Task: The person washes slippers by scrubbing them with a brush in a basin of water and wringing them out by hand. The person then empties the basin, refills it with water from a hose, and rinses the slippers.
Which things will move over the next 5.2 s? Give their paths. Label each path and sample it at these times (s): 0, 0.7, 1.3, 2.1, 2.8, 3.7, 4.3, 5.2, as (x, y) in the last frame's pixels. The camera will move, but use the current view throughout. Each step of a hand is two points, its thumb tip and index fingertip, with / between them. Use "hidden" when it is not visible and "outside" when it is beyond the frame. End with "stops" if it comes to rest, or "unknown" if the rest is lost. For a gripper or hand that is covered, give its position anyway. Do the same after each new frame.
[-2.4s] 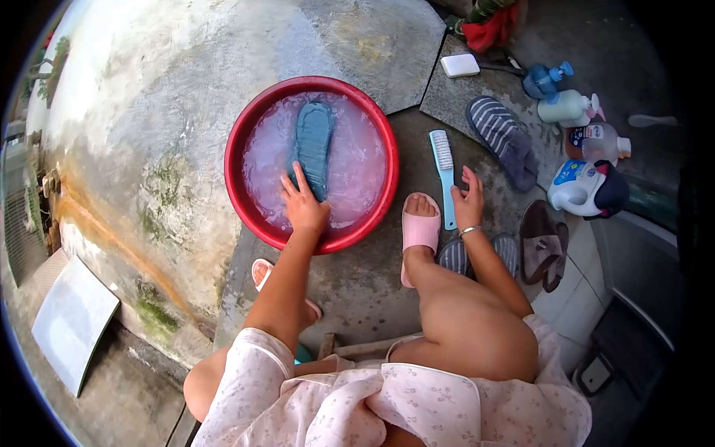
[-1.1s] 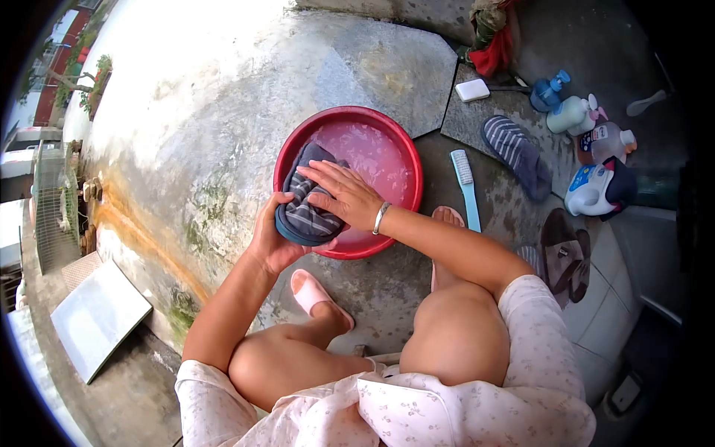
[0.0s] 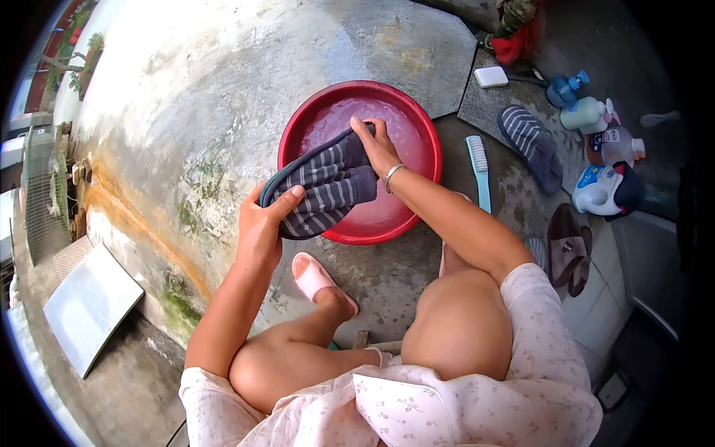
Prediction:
navy striped slipper with teal sole: (322, 184) (346, 172) (320, 178) (320, 180) (314, 149) (294, 141) (299, 140) (316, 171)
left hand: (301, 189)/(294, 178) (324, 147)/(330, 145) (286, 161)/(290, 163) (278, 146)/(294, 149) (270, 136)/(290, 132) (282, 144)/(286, 137) (289, 139)/(302, 135) (286, 154)/(274, 142)
right hand: (354, 120)/(366, 123) (326, 175)/(316, 174) (341, 122)/(337, 106) (320, 126)/(324, 141) (341, 102)/(326, 115) (332, 119)/(336, 117) (335, 142)/(326, 144) (348, 159)/(352, 170)

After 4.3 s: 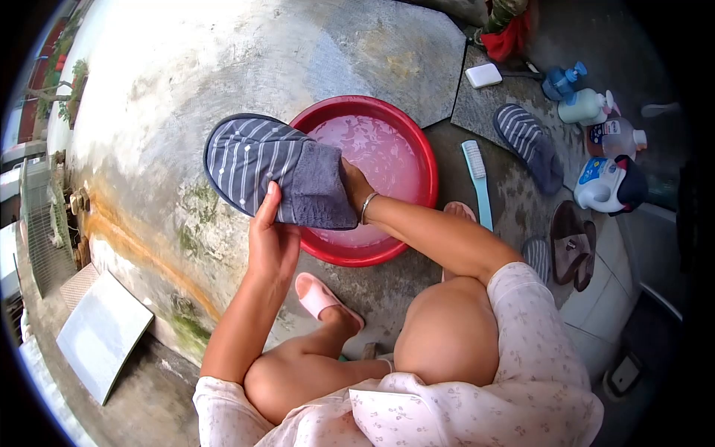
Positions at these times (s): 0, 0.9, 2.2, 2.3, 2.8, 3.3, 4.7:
navy striped slipper with teal sole: (285, 173) (305, 202) (346, 194) (373, 195) (508, 190) (509, 185) (508, 175)
gray striped slipper: hidden hidden hidden hidden (499, 283) (499, 283) (505, 251)
left hand: (270, 183)/(285, 172) (271, 195)/(258, 182) (272, 185)/(280, 177) (319, 194)/(311, 179) (365, 209)/(355, 185) (356, 229)/(354, 211) (325, 271)/(326, 251)
right hand: (323, 166)/(315, 167) (339, 183)/(345, 191) (407, 205)/(395, 171) (429, 203)/(426, 174) (531, 215)/(526, 206) (528, 210)/(537, 202) (500, 275)/(508, 268)

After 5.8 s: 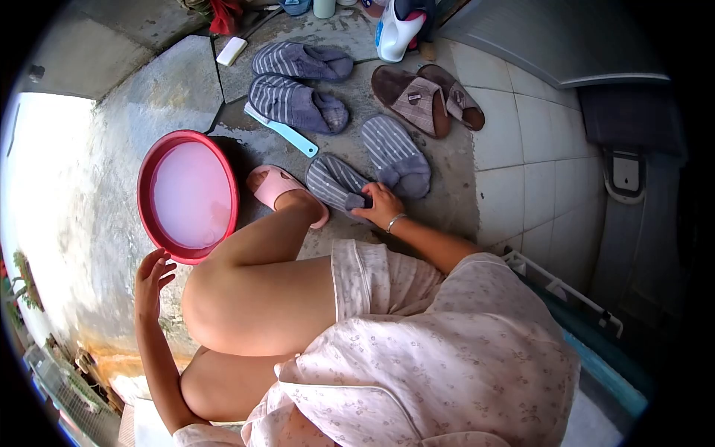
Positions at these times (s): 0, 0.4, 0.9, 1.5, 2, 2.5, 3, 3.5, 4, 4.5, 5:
red plastic basin: (188, 197) (188, 197) (188, 197) (187, 200) (180, 219) (162, 255) (120, 314) (168, 216) (99, 307) (154, 181) (159, 124)
gray striped slipper: (341, 187) (340, 185) (308, 175) stops
left hand: (161, 259)/(162, 249) (160, 263)/(162, 253) (149, 272)/(151, 266) (182, 254)/(179, 256) (172, 274)/(176, 273) (183, 295)/(182, 289) (152, 335)/(147, 328) (187, 268)/(186, 266) (140, 329)/(137, 317) (138, 246)/(141, 238) (123, 173)/(132, 169)
right hand: (356, 211)/(367, 191) (352, 211)/(357, 197) (262, 157)/(259, 150) (206, 141)/(207, 134) (197, 152)/(196, 145) (125, 217)/(129, 209) (80, 317)/(81, 311) (119, 164)/(123, 164) (51, 318)/(53, 311) (165, 111)/(164, 99) (194, 72)/(191, 57)

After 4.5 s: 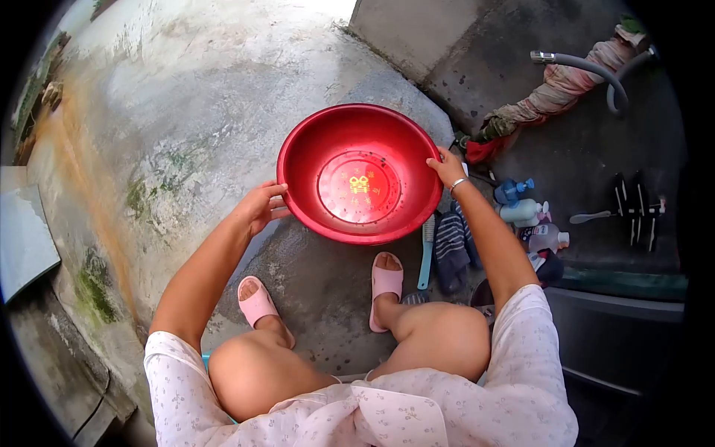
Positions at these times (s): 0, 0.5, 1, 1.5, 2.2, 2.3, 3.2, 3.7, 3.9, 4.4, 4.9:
red plastic basin: (360, 174) (396, 141) (404, 141) stops
left hand: (285, 184)/(292, 182) (350, 127)/(346, 131) (376, 193)/(375, 171) (397, 274)/(399, 241) (359, 267)/(357, 237) unknown
right hand: (426, 159)/(429, 148) (442, 154)/(449, 142) (487, 178)/(493, 160) unknown

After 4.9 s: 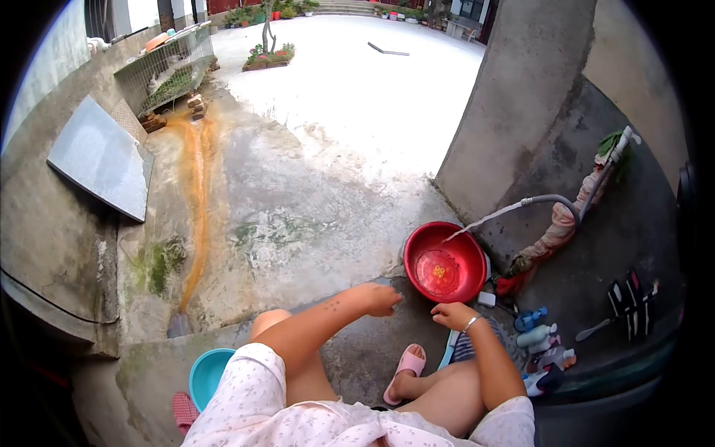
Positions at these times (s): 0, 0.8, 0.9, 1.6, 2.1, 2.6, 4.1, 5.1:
navy striped slipper with teal sole: (464, 348) (464, 348) (464, 348) (464, 348) (490, 339) (428, 231) (393, 235) (399, 239)
left hand: (390, 316)/(395, 304) (394, 322)/(400, 309) (394, 321)/(399, 310) (393, 323)/(396, 313) (416, 320)/(418, 309) (438, 271)/(416, 246) (375, 242)/(380, 232) (384, 241)/(385, 240)
right hand: (435, 318)/(434, 312) (463, 307)/(458, 305) (475, 308)/(470, 306) (467, 366)/(477, 363) (499, 346)/(506, 342) (439, 241)/(452, 236) (418, 235)/(420, 224) (426, 230)/(423, 232)

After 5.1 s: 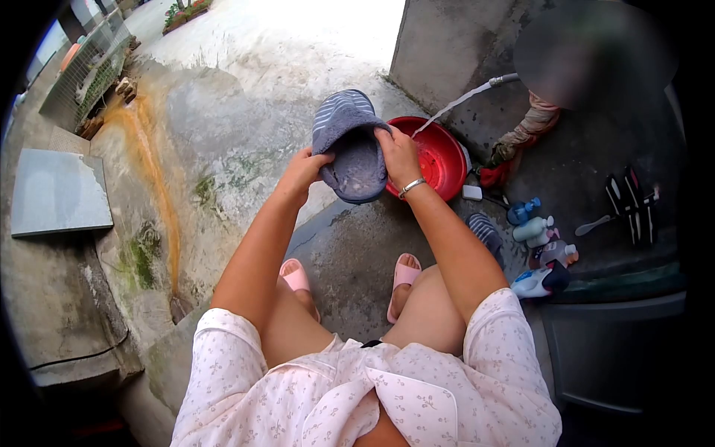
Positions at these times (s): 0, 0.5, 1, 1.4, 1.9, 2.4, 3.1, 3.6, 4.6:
navy striped slipper with teal sole: (351, 145) (350, 142) (350, 141) (353, 143) (353, 139) (347, 131) (315, 125) (321, 136) (355, 169)
left hand: (331, 153)/(334, 151) (330, 156)/(332, 145) (333, 152)/(332, 139) (335, 152)/(335, 138) (343, 163)/(340, 142) (339, 166)/(333, 139) (336, 139)/(343, 141) (315, 137)/(333, 130) (372, 177)/(367, 181)
right hand: (378, 129)/(377, 131) (380, 131)/(378, 124) (382, 132)/(379, 124) (382, 131)/(378, 123) (378, 129)/(380, 118) (368, 136)/(377, 115) (334, 170)/(354, 118) (375, 130)/(381, 114) (492, 199)/(494, 195)

